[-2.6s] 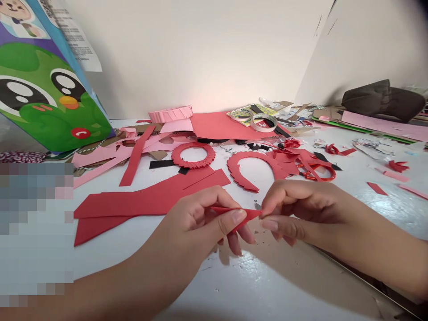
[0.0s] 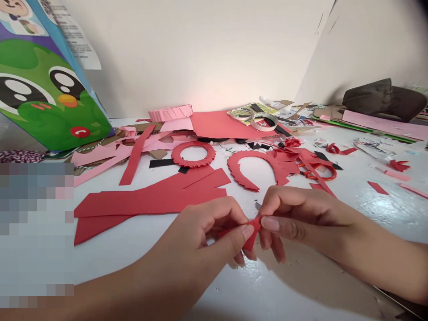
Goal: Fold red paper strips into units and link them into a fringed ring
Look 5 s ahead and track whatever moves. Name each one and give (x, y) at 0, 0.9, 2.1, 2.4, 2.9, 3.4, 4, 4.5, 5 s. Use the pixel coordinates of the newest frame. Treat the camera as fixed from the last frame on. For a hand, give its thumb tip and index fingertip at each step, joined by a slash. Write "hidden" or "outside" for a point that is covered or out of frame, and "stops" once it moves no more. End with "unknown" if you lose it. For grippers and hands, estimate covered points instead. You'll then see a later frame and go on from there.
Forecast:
small folded red paper unit: (251, 232) (252, 234) (252, 228) (252, 228) (256, 227) (250, 230) (250, 219) (253, 224) (256, 221)
left hand: (256, 226)/(252, 250) (261, 232)/(251, 253) (250, 217)/(249, 247) (249, 216)/(245, 247) (257, 227)/(261, 251) (249, 219)/(245, 238) (250, 223)/(261, 232) (258, 229)/(249, 226) (257, 226)/(253, 246)
right hand: (257, 222)/(268, 242) (257, 220)/(270, 243) (256, 215)/(267, 244) (255, 216)/(263, 240) (255, 226)/(256, 243) (275, 238)/(245, 241) (265, 230)/(251, 238) (250, 222)/(252, 237) (251, 224)/(256, 239)

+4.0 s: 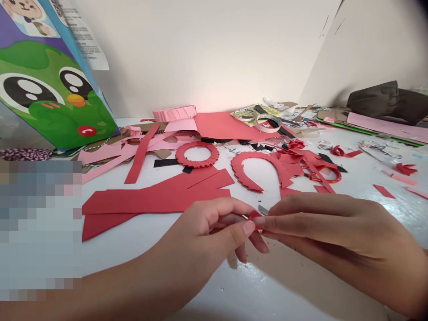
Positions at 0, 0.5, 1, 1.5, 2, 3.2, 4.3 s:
small folded red paper unit: (255, 219) (258, 224) (262, 221) (268, 236) (258, 216) (267, 230) (267, 219)
left hand: (256, 223)/(266, 232) (264, 229)/(254, 226) (263, 226)/(259, 246) (262, 235)/(260, 265) (255, 215)/(251, 239) (262, 228)/(266, 239) (261, 227)/(249, 241)
right hand: (271, 230)/(256, 238) (256, 222)/(257, 237) (257, 224)/(262, 239) (260, 231)/(276, 258) (257, 222)/(282, 255) (274, 242)/(272, 249) unknown

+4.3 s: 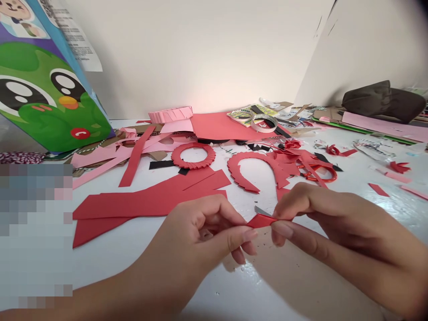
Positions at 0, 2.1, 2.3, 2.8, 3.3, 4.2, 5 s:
small folded red paper unit: (262, 221) (270, 278) (284, 188) hidden hidden (386, 170) (330, 200)
open fringed red paper ring: (253, 169) (253, 169) (253, 169) (245, 168) (244, 172) (254, 200) (252, 219)
left hand: (256, 229)/(244, 244) (255, 274)/(226, 299) (252, 252)/(217, 282) (256, 266)/(220, 303) (243, 231)/(240, 257) (211, 216)/(247, 204) (237, 241)/(262, 234)

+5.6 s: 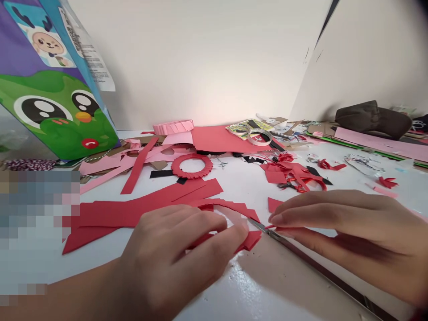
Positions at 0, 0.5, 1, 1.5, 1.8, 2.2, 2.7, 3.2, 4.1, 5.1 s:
small folded red paper unit: (274, 227) (270, 238) (268, 242) (267, 240) (263, 239) (264, 240) (265, 240) (266, 240) (259, 246) hidden
left hand: (229, 235)/(244, 238) (231, 257)/(235, 269) (246, 273)/(234, 270) (248, 265)/(231, 271) (250, 268)/(237, 271) (260, 269)/(237, 268) (241, 273)/(238, 272) (240, 272)/(241, 273) (233, 251)/(241, 262) (228, 271)/(232, 272)
right hand: (287, 227)/(274, 235) (302, 249)/(268, 247) (295, 255)/(264, 251) (301, 256)/(269, 254) (294, 248)/(264, 247) (292, 248)/(267, 252) (301, 248)/(274, 252) (307, 249)/(267, 254) (276, 259)/(262, 254) (275, 199)/(261, 199)

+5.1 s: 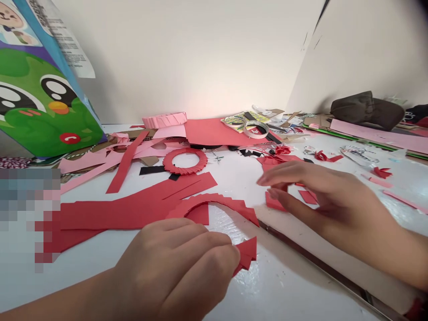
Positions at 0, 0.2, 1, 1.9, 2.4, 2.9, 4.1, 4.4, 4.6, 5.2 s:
open fringed red paper ring: (217, 225) (218, 225) (229, 203) (240, 228) (239, 230) (235, 230) (213, 244) (216, 235) (218, 233) (225, 212)
left hand: (224, 275)/(229, 278) (217, 270)/(224, 278) (207, 203)/(221, 187) (202, 194)/(235, 183) (199, 194)/(231, 182) (204, 198)/(224, 183) (186, 176)/(191, 173) (183, 174)/(188, 171) (187, 179)/(200, 178) (179, 187)/(214, 179)
right hand: (275, 195)/(259, 195) (266, 202)/(233, 201) (273, 205)/(270, 200) (281, 210)/(262, 197) (284, 214)/(264, 198) (291, 209)/(261, 200) (260, 234)/(244, 210) (258, 241)/(261, 234) (256, 234)/(263, 226) (262, 210)/(262, 222)

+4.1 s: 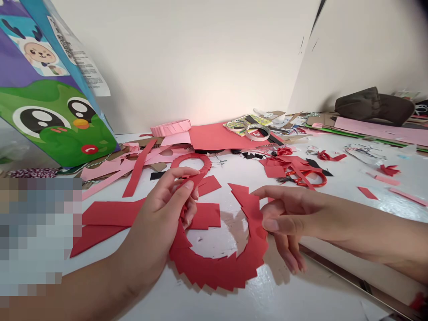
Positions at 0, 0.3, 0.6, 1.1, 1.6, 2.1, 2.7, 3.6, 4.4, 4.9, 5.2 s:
open fringed red paper ring: (218, 239) (220, 231) (222, 229) (226, 209) (225, 208) (229, 208) (243, 173) (243, 180) (229, 176) (225, 178) (230, 174)
left hand: (192, 180)/(197, 177) (189, 178)/(194, 175) (193, 182)/(205, 180) (187, 189)/(215, 182) (203, 196)/(206, 166) (210, 210)/(207, 177) (226, 207)/(225, 223) (233, 216)/(238, 241) (234, 214)/(236, 238) (239, 223)/(238, 250) (247, 232)/(244, 248)
right hand: (258, 228)/(245, 209) (257, 234)/(260, 229) (255, 229)/(262, 222) (259, 208)/(260, 218) (260, 204)/(254, 213) (251, 230)/(251, 223) (266, 202)/(266, 193) (254, 221)/(261, 214) (253, 207)/(260, 220) (252, 224)/(261, 229) (254, 228)/(257, 232)

